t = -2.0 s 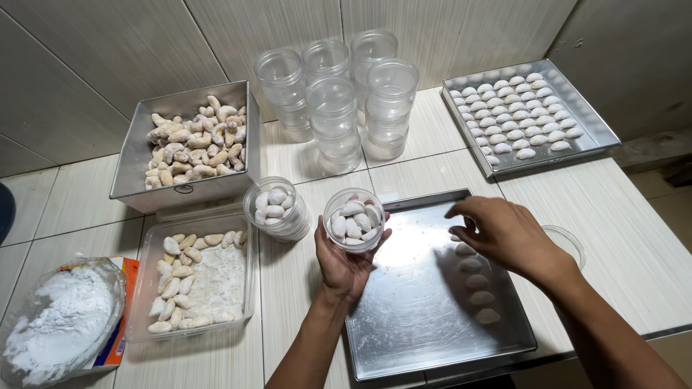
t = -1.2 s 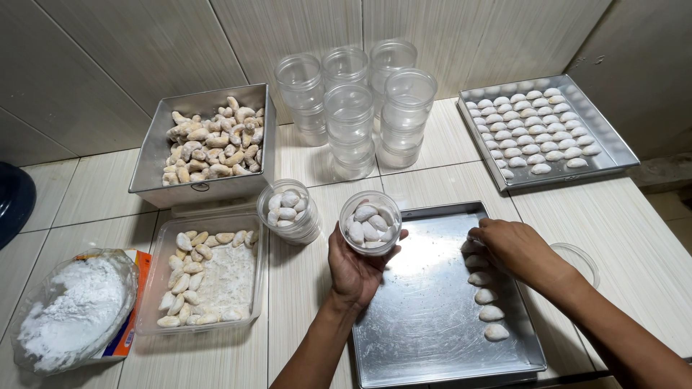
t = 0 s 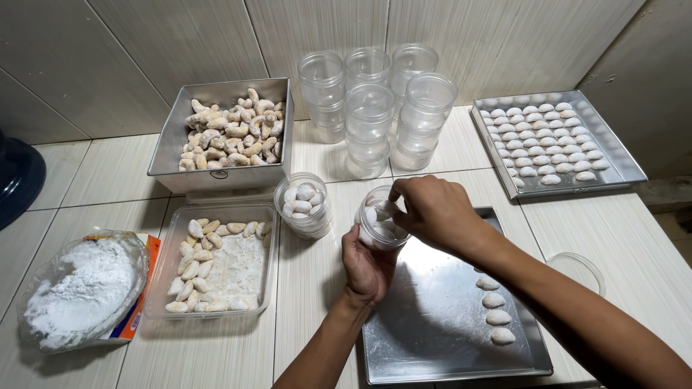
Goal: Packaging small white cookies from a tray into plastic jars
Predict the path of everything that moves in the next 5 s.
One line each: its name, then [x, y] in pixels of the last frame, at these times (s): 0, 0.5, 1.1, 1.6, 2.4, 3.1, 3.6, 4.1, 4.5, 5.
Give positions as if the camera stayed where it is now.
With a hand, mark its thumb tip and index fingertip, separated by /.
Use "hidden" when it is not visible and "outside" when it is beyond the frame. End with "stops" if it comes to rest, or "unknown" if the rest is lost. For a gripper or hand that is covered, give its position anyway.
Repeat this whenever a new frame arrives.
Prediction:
small white cookie: [487, 266] [487, 266] [487, 266] [486, 264] [439, 213] hidden hidden hidden hidden hidden
small white cookie: [488, 283] [488, 283] [488, 283] [488, 283] [488, 283] [488, 283] [488, 283] [488, 283] [488, 282] [477, 241]
left hand: [353, 220]/[378, 200] [352, 223]/[377, 204] [338, 218]/[371, 201] [343, 217]/[382, 207] [344, 221]/[374, 203] [349, 223]/[372, 199] [347, 225]/[371, 199] [341, 218]/[385, 203] [350, 218]/[385, 206] [356, 225]/[380, 205]
right hand: [397, 214]/[400, 202] [394, 216]/[393, 205] [497, 273]/[491, 260] [499, 271]/[490, 263] [442, 219]/[444, 222] [394, 210]/[394, 203] [402, 214]/[402, 200] [498, 297]/[492, 276] [499, 284]/[502, 289] [479, 252]/[484, 245]

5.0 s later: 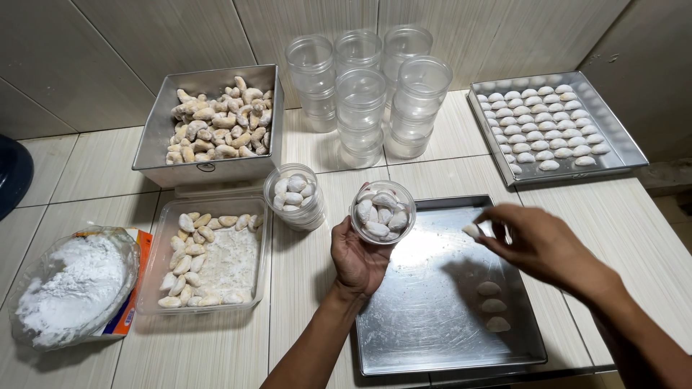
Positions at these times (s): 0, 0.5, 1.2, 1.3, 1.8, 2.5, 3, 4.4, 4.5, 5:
clear plastic jar of cookies: [383, 213] [377, 213] [380, 212] [378, 210] [387, 215] [390, 226] [401, 238] [395, 225] stops
small white cookie: [489, 289] [489, 289] [489, 289] [489, 289] [488, 289] [482, 285] [407, 224] hidden hidden hidden
left hand: [347, 216]/[373, 195] [354, 216]/[375, 194] [347, 216]/[371, 197] [343, 211]/[370, 194] [355, 215]/[387, 197] [356, 211]/[407, 213] [370, 212]/[417, 236] [360, 210]/[403, 215] stops
right hand: [472, 242]/[477, 234] [400, 220]/[396, 210] [408, 220]/[401, 205] [437, 227]/[431, 214] [508, 298]/[493, 292] [498, 294]/[500, 291] [411, 230]/[405, 220] [507, 307]/[504, 304] [507, 310]/[505, 307] [501, 315]/[508, 312]

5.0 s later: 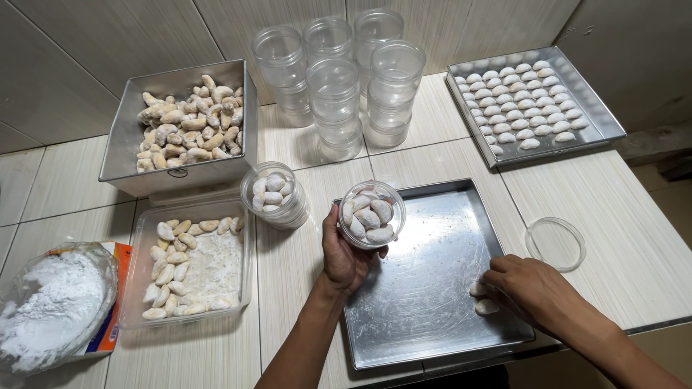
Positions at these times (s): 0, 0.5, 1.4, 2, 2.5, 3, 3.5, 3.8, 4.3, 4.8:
clear plastic jar of cookies: [372, 215] [379, 217] [375, 216] [369, 212] [373, 223] [379, 249] [386, 241] [380, 234] [385, 234] [402, 260]
clear round jar lid: [555, 244] [555, 244] [555, 244] [555, 244] [555, 244] [555, 244] [555, 244] [555, 244] [552, 244] [412, 261]
small white cookie: [479, 289] [447, 219] [374, 197] hidden hidden hidden hidden hidden hidden hidden
small white cookie: [487, 307] [487, 307] [487, 307] [487, 307] [472, 276] hidden hidden hidden hidden hidden
left hand: [334, 205]/[380, 202] [342, 207]/[387, 200] [338, 207]/[377, 199] [330, 204]/[375, 192] [331, 201]/[393, 214] [364, 206]/[386, 240] [358, 206]/[413, 238] [350, 204]/[415, 218] [353, 204]/[410, 227] [362, 232]/[421, 244]
right hand: [487, 296]/[494, 292] [454, 232]/[445, 211] [399, 207]/[393, 192] [483, 313]/[494, 307] [479, 286]/[467, 276] [373, 256]/[380, 243] [458, 230]/[445, 205] [545, 246]/[565, 205] [520, 258]/[544, 205] [445, 327]/[452, 209]

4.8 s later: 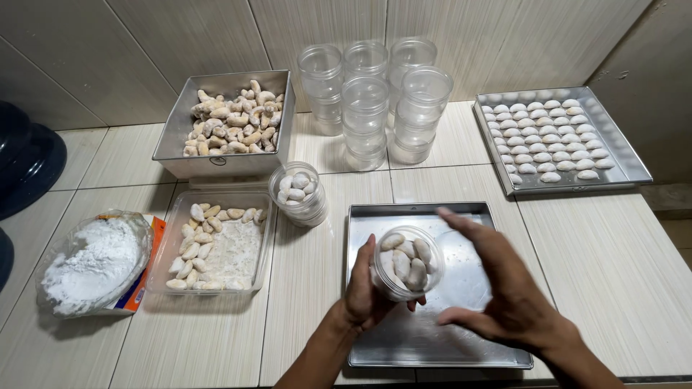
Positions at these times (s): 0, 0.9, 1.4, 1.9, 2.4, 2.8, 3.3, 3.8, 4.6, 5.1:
clear plastic jar of cookies: [407, 265] [400, 338] [380, 315] [360, 313] [349, 344] [349, 348] [349, 301] [275, 186] [283, 174] [283, 174]
clear round jar lid: [413, 259] [390, 346] [373, 320] [362, 307] [326, 355] [332, 355] [330, 305] [272, 179] [280, 168] [280, 168]
left hand: [372, 234]/[427, 253] [387, 271]/[420, 295] [348, 299]/[383, 257] [384, 337]/[340, 283] [329, 372]/[356, 288] outside/[344, 289] [367, 304]/[337, 280] [307, 192]/[240, 180] [317, 229]/[260, 208] [375, 279]/[354, 245]
right hand: [437, 326]/[456, 218] outside/[357, 324] [359, 379]/[356, 286] [341, 344]/[360, 247] outside/[315, 317] outside/[325, 308] [306, 373]/[329, 248] [442, 305]/[446, 268] [485, 298]/[503, 258] [504, 298]/[530, 258]

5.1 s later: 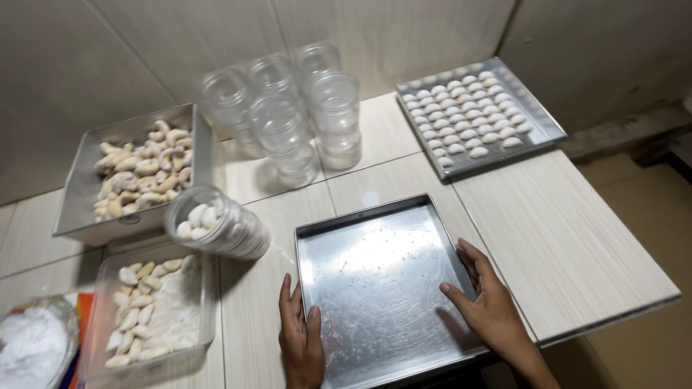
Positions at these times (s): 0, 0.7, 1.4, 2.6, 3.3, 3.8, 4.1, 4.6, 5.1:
shallow square metal tray: [391, 294] [567, 235] [575, 225] [532, 227] stops
metal tray with rows of white cookies: [477, 116] [477, 116] [477, 116] [460, 111] [476, 174] [366, 281] [361, 285] [365, 284] [372, 276]
left hand: [312, 307]/[287, 276] [522, 268]/[478, 214] [543, 250]/[502, 210] [425, 154]/[419, 151] [373, 252]/[377, 252] [292, 368]/[289, 336] [292, 367]/[287, 339] [298, 362]/[292, 335] [309, 353]/[301, 325]
right hand: [443, 288]/[460, 241] [645, 220]/[656, 180] [637, 197]/[645, 169] [536, 113]/[534, 114] [601, 204]/[602, 189] [455, 310]/[459, 293] [447, 311]/[451, 293] [450, 306]/[453, 288] [458, 298]/[458, 275]

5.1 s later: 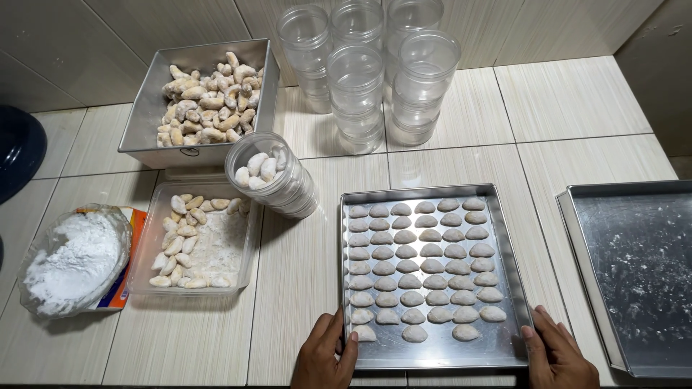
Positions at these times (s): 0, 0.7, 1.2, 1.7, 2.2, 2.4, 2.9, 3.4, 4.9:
empty clear plastic jar: [356, 79] [356, 88] [367, 106] [399, 344] [402, 359] [405, 359] [374, 369] [323, 363] [281, 352]
clear round jar lid: [355, 66] [356, 74] [366, 93] [415, 340] [423, 354] [426, 356] [390, 377] [465, 213] [506, 150]
left hand: [353, 335]/[350, 304] [385, 124]/[314, 82] [395, 130]/[327, 87] [386, 348]/[382, 326] outside/[389, 339] [381, 363]/[377, 333] [343, 370]/[377, 332] [268, 367]/[332, 323] [233, 349]/[283, 303]
right hand: [528, 329]/[533, 305] [508, 349]/[533, 318] [516, 338]/[520, 313] [453, 356]/[436, 288] [439, 377]/[456, 282] [438, 380]/[452, 284] outside/[391, 368] [445, 255]/[473, 178] [473, 153]/[500, 108]

